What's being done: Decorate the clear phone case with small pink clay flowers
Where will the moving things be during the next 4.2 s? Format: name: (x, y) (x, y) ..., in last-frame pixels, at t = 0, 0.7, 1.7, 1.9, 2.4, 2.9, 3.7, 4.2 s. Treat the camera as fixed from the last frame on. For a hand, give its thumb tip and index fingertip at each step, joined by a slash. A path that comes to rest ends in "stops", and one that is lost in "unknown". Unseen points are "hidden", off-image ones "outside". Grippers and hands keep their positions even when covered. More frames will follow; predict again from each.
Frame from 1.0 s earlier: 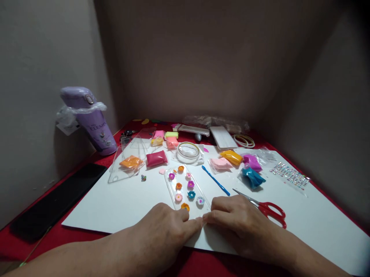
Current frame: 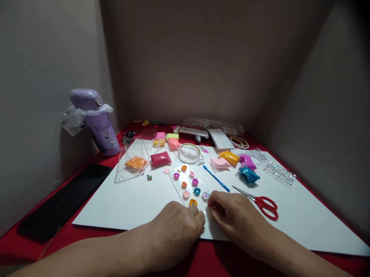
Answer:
small strip of tape backing: hidden (205, 208) (232, 194) (267, 163) (265, 154) hidden hidden hidden
left hand: (189, 223)/(195, 232) (189, 224)/(195, 230) (195, 222)/(195, 230) (196, 223)/(195, 229) (198, 224)/(195, 228) (185, 224)/(193, 232) (164, 167)/(165, 172) (166, 170)/(166, 170)
right hand: (216, 206)/(213, 214) (213, 206)/(210, 210) (237, 194)/(239, 201) (268, 163)/(268, 166) (264, 150)/(269, 155) (244, 159)/(245, 164) (223, 190)/(224, 196) (223, 189)/(225, 195)

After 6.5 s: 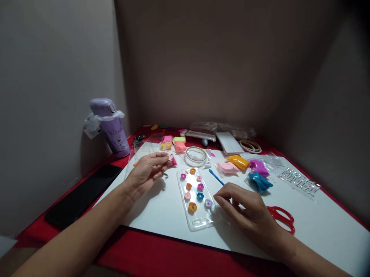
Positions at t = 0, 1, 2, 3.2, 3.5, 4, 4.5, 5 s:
small pink clay flower: (170, 157) hidden (200, 187) (203, 195) stops
right hand: (220, 198)/(219, 205) (169, 177)/(168, 178) (202, 190)/(203, 200) (205, 191)/(206, 202) (211, 186)/(208, 199) (207, 189)/(206, 200) (206, 191)/(208, 204) (205, 192)/(206, 203)

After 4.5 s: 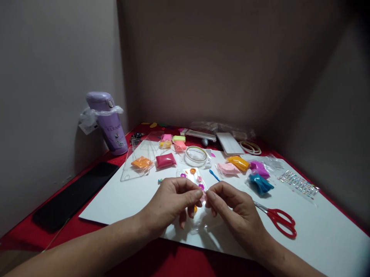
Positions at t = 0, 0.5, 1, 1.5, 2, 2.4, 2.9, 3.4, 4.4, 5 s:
left hand: (208, 189)/(202, 201) (209, 191)/(204, 197) (210, 192)/(203, 198) (209, 192)/(201, 199) (208, 190)/(201, 197) (204, 189)/(201, 194) (207, 192)/(206, 195) (203, 189)/(200, 193) stops
right hand: (208, 192)/(210, 205) (208, 194)/(208, 205) (213, 200)/(204, 191) (211, 203)/(200, 191) (212, 204)/(199, 190) (207, 200)/(201, 199) (202, 193)/(203, 205) (205, 193)/(203, 204) (202, 196)/(204, 207) (204, 197)/(205, 207)

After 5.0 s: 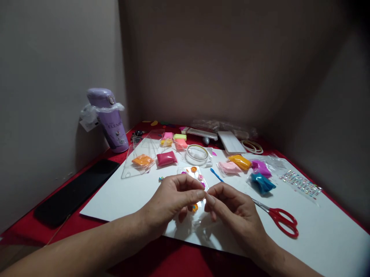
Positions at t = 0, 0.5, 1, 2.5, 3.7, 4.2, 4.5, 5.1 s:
left hand: (210, 193)/(203, 193) (207, 183)/(203, 193) (216, 197)/(203, 198) (206, 187)/(202, 193) (210, 196)/(203, 200) (211, 193)/(204, 197) (213, 196)/(205, 199) (211, 191)/(208, 197)
right hand: (205, 195)/(206, 205) (206, 194)/(207, 206) (207, 195)/(209, 205) (212, 205)/(201, 187) (218, 203)/(204, 188) (210, 196)/(210, 202) (210, 194)/(214, 201) (211, 192)/(213, 203)

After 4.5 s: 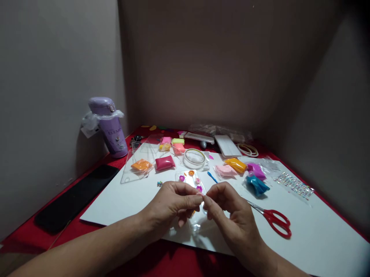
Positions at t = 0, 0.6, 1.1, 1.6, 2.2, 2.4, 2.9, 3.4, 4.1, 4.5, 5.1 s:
left hand: (208, 198)/(202, 202) (206, 193)/(204, 200) (204, 189)/(203, 199) (204, 190)/(201, 199) (205, 194)/(197, 202) (205, 192)/(198, 202) (206, 195)/(199, 202) (208, 196)/(199, 201) (203, 198)/(198, 202) (204, 194)/(198, 202) (207, 197)/(198, 203)

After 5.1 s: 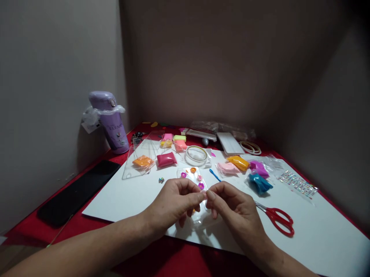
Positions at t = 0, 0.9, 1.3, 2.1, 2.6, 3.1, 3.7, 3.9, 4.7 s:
small pink clay flower: (206, 194) (213, 216) (208, 216) (207, 217) stops
left hand: (210, 195)/(200, 200) (203, 192)/(203, 193) (197, 223)/(196, 238) (195, 226)/(193, 239) (193, 226)/(192, 239) (195, 226)/(193, 239) stops
right hand: (207, 191)/(208, 202) (215, 210)/(221, 225) (211, 211)/(215, 226) (210, 211)/(215, 222) (209, 213)/(214, 219) (222, 226)/(210, 221) (223, 226)/(209, 221) (221, 224)/(208, 220) (220, 224)/(211, 226)

